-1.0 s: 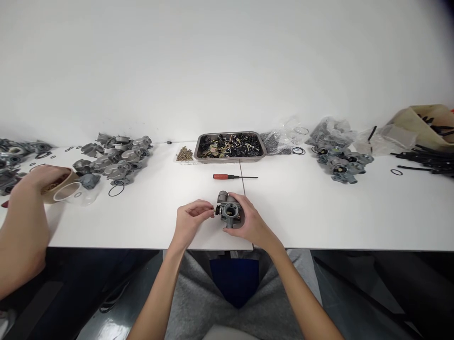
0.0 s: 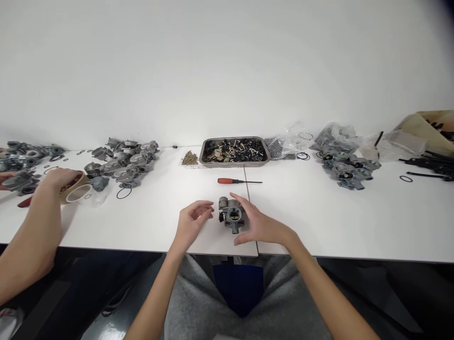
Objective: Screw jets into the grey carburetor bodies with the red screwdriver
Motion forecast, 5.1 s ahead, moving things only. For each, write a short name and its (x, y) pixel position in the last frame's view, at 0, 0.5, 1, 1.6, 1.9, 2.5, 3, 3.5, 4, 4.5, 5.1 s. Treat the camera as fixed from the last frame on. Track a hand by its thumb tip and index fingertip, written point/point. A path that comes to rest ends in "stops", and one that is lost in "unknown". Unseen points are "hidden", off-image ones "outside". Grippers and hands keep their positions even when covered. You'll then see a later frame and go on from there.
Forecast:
red-handled screwdriver: (237, 181) (236, 180) (234, 179) (213, 164) (166, 154) (168, 157) (167, 156) (185, 160) (203, 172) stops
small brass screw: hidden hidden hidden hidden hidden hidden (184, 161) (208, 172) (225, 182) stops
left hand: (212, 209)/(213, 205) (229, 182)/(230, 179) (217, 169)/(218, 169) (207, 155)/(208, 160) (153, 144)/(155, 151) (162, 148)/(162, 153) (159, 146)/(159, 151) (174, 147)/(175, 153) (192, 162)/(194, 167) stops
right hand: (235, 242)/(232, 193) (242, 166)/(240, 167) (239, 176)/(237, 177) (260, 161)/(255, 165) (252, 164)/(248, 169) (247, 168)/(245, 174) (247, 168)/(244, 174) (245, 169)/(244, 176) (246, 169)/(244, 175) (228, 151)/(226, 151) (218, 154)/(218, 152)

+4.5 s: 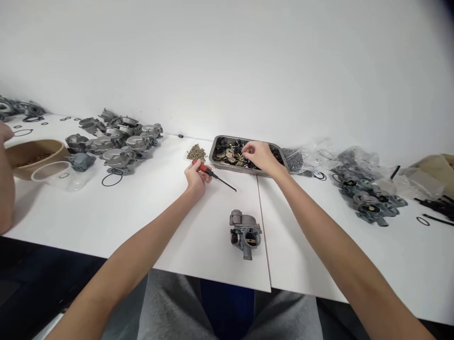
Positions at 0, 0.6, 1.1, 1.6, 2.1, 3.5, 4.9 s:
round brass plate: hidden (231, 154) (253, 181) (248, 199) (255, 215) (249, 234) (249, 236)
right hand: (246, 154)/(242, 154) (230, 155)/(231, 153) (254, 184)/(256, 189) (247, 202)/(249, 198) (257, 219)/(259, 216) (247, 232)/(249, 229) (253, 235)/(254, 239)

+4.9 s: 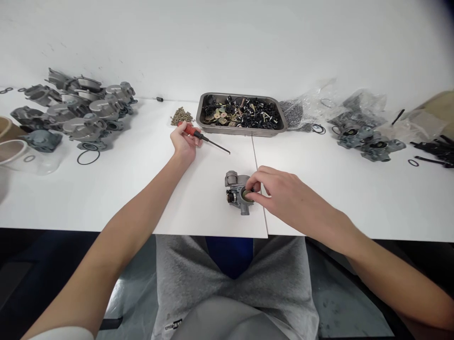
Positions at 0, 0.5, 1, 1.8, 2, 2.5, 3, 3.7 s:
red-handled screwdriver: (203, 138) (203, 138) (204, 138) (208, 140) (208, 140) (209, 140) (215, 136) (207, 130)
small brass screw: (230, 153) (230, 153) (230, 154) (235, 157) (235, 157) (235, 158) stops
left hand: (186, 122)/(191, 127) (186, 120)/(192, 126) (185, 120)/(191, 127) (191, 122)/(197, 128) (191, 121)/(198, 128) (191, 120)/(199, 128) (204, 112)/(206, 121) (188, 97)/(199, 116)
right hand: (250, 192)/(251, 196) (248, 188)/(252, 192) (244, 194)/(244, 182) (234, 163)/(233, 157) (233, 162)/(233, 159) (235, 161)/(235, 161) (239, 162)/(240, 165) (261, 172)/(246, 153)

